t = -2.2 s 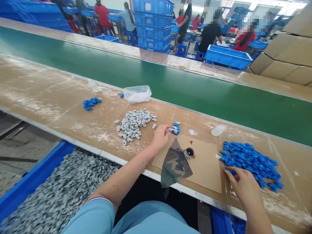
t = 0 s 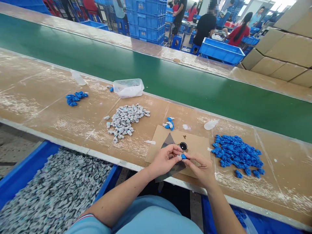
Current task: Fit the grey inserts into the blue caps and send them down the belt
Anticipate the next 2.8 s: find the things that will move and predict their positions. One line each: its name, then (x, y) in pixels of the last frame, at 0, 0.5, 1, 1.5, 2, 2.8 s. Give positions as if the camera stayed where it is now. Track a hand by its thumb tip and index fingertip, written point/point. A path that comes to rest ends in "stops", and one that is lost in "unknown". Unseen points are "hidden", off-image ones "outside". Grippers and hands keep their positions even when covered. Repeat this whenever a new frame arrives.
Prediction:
blue plastic cap: (183, 157) (170, 127) hidden hidden hidden hidden
small grey insert: (180, 157) (167, 125) hidden hidden hidden hidden
blue plastic cap: hidden hidden (216, 158) (189, 147) (187, 148) (182, 157)
small grey insert: hidden hidden hidden (165, 142) (173, 151) (178, 158)
left hand: (183, 158)/(182, 152) (162, 129)/(165, 125) (145, 117)/(150, 119) (166, 143)/(168, 141) (175, 153)/(174, 149) (181, 159)/(180, 154)
right hand: (184, 161)/(182, 157) (220, 161)/(221, 164) (211, 160)/(211, 155) (191, 150)/(188, 146) (189, 151)/(186, 147) (184, 161)/(181, 157)

